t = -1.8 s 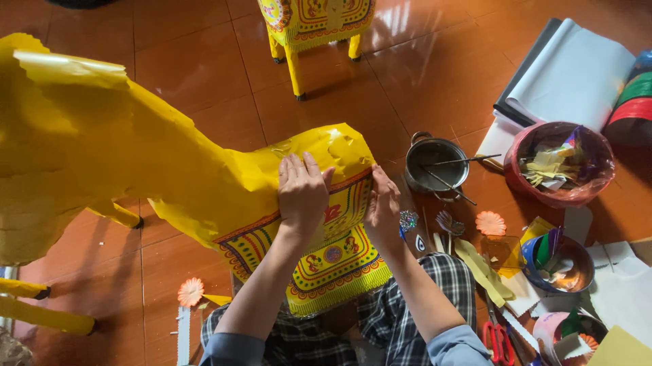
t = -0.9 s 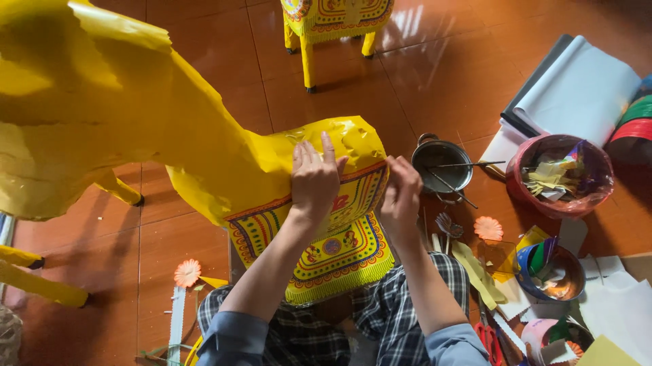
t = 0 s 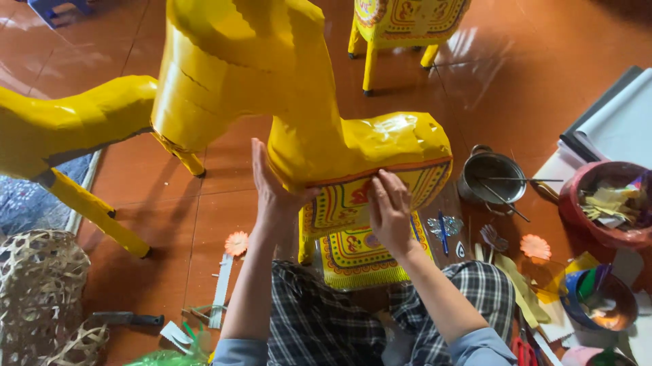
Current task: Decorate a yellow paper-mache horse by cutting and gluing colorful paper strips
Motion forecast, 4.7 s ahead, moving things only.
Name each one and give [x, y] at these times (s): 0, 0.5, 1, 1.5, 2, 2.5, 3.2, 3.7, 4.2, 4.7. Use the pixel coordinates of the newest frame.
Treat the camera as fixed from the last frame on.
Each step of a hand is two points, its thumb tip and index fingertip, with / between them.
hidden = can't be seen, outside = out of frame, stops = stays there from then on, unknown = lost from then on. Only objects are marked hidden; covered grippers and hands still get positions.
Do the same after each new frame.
yellow paper-mache horse with patterned saddle: [341, 158] [341, 156] [345, 157] [355, 173] stops
bunch of yellow paper strips: [233, 311] [233, 311] [233, 311] [233, 311] [233, 311] [219, 305] stops
left hand: [321, 193]/[256, 146] [318, 186]/[262, 144] [314, 183]/[260, 134] [203, 274]/[196, 266] [225, 297]/[223, 299] [232, 311]/[233, 305] outside [245, 318]/[246, 309] [368, 310]/[365, 307] [360, 304]/[358, 297]
right hand: [372, 196]/[371, 179] [380, 189]/[381, 171] [421, 249]/[414, 241] [406, 268]/[403, 260] [458, 247]/[449, 239] [441, 238]/[437, 234] [434, 238]/[430, 232] [430, 247]/[425, 237] [432, 238]/[430, 228] [455, 216]/[480, 195]

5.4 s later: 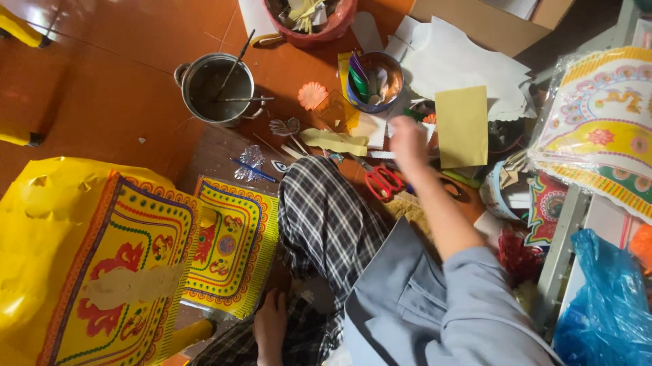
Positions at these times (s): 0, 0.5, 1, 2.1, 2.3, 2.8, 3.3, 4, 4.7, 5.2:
red-handled scissors: [379, 178] [379, 178] [372, 173] [288, 297] [283, 287] [297, 284] [296, 290] outside outside outside
left hand: [282, 296]/[277, 290] [284, 295]/[279, 290] [278, 308]/[274, 299] outside outside outside outside outside outside outside
right hand: [402, 133]/[390, 127] [457, 164]/[460, 134] [377, 187]/[370, 161] [305, 304]/[279, 300] [302, 292]/[275, 290] [309, 292]/[282, 294] [308, 299]/[280, 301] outside outside outside

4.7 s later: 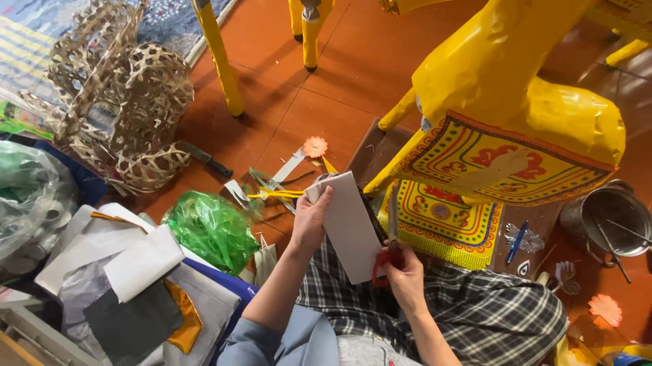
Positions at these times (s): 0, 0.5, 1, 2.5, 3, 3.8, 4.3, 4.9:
red-handled scissors: [390, 247] [382, 225] [349, 266] [340, 259] [347, 272] [340, 256] [341, 243] [342, 240]
folded white paper sheet: [348, 226] [329, 187] [249, 157] [283, 179] [303, 203] [317, 234] [316, 238] [295, 238]
left hand: [329, 188]/[332, 187] [344, 206]/[338, 205] [275, 169]/[267, 167] [300, 194]/[298, 186] [308, 200]/[302, 192] [326, 234]/[320, 233] [330, 239]/[324, 237] [313, 234]/[308, 230]
right hand: [381, 260]/[388, 247] [372, 234]/[377, 219] [340, 280]/[333, 263] [327, 261]/[327, 261] [334, 272]/[334, 277] [323, 245]/[319, 259] [325, 231]/[326, 252] [336, 233]/[333, 247]

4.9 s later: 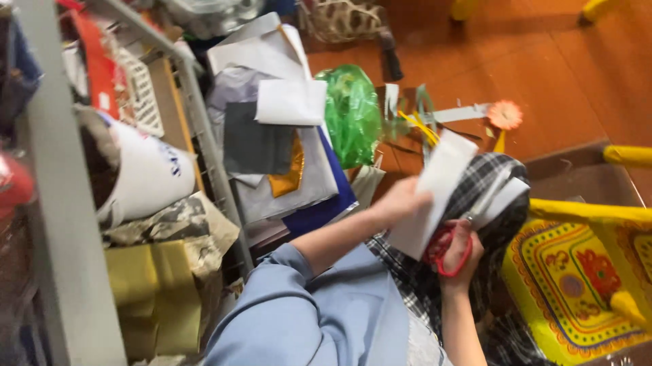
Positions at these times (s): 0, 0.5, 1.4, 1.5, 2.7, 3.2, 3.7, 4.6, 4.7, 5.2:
red-handled scissors: [464, 229] [451, 229] [473, 258] [494, 273] [467, 272] [470, 273] [474, 269] [522, 253] [526, 254] [528, 256]
folded white paper sheet: [433, 193] [272, 150] [276, 154] stops
narrow white paper strip: [501, 201] [501, 201] [479, 217] [489, 216] [449, 199] [446, 197] [446, 201] [463, 243] [460, 242] [459, 238]
left hand: [435, 198]/[430, 190] [282, 141]/[259, 114] [519, 184]/[519, 193] [521, 179]/[522, 195] [478, 167]/[471, 194] [477, 167]/[467, 195] [480, 200]/[458, 211] [507, 240]/[487, 251] [504, 239]/[491, 251] [498, 240]/[506, 230]
right hand: [465, 219]/[446, 226] [446, 222]/[433, 221] [458, 253]/[454, 241] [486, 281]/[472, 254] [467, 286]/[442, 259] [471, 287]/[443, 260] [485, 277]/[446, 260] [513, 242]/[540, 248] [514, 240]/[541, 247] [521, 244]/[545, 250]

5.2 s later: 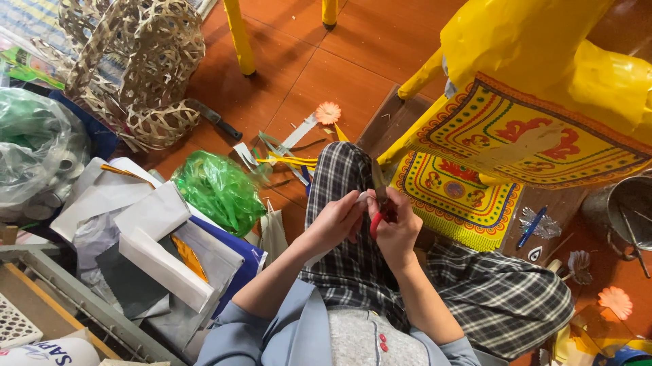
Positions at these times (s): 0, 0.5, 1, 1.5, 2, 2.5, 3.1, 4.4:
red-handled scissors: [381, 203] [380, 201] [386, 197] [380, 206] [414, 183] [356, 237] stops
narrow white paper strip: [336, 226] [337, 227] [342, 222] [331, 243] [345, 186] [297, 129] [307, 134] [329, 176]
left hand: [363, 206]/[366, 194] [362, 205]/[361, 213] [363, 205]/[362, 208] [363, 202]/[366, 216] [335, 200]/[341, 212] [294, 124]/[312, 124] [309, 133]/[324, 134] [313, 130]/[332, 139]
right hand: [373, 198]/[385, 192] [372, 199]/[385, 187] [372, 196]/[390, 186] [378, 204]/[387, 187] [394, 181]/[410, 159] [350, 250]/[341, 227] [344, 240]/[345, 220] [347, 234]/[347, 226]

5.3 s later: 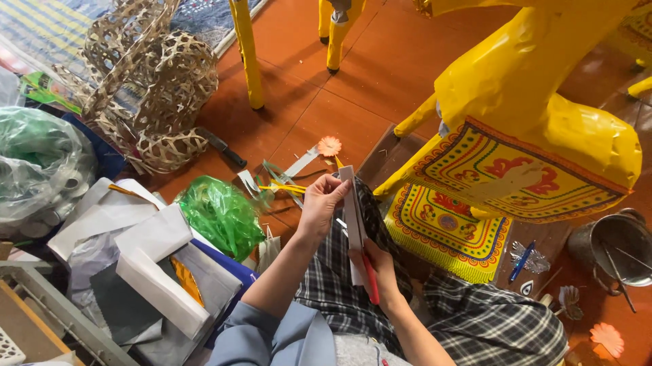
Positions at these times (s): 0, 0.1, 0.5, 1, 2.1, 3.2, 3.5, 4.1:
red-handled scissors: [366, 259] [366, 260] [371, 261] [370, 258] [351, 250] [357, 254] [358, 254] [364, 262]
narrow white paper strip: [352, 224] [352, 224] [358, 231] [357, 228] [318, 160] [330, 163] [336, 179] [346, 202]
left hand: [349, 183]/[338, 190] [348, 183]/[339, 188] [356, 192]/[349, 198] [361, 199]/[359, 203] [314, 154]/[331, 164] [315, 146]/[338, 159] [322, 147]/[341, 159] [339, 159]/[337, 160]
right hand: [352, 251]/[365, 262] [352, 252]/[367, 263] [355, 249]/[362, 256] [354, 246]/[363, 253] [337, 253]/[337, 242] [338, 252]/[343, 246] [341, 250]/[346, 254] [344, 249]/[348, 254]

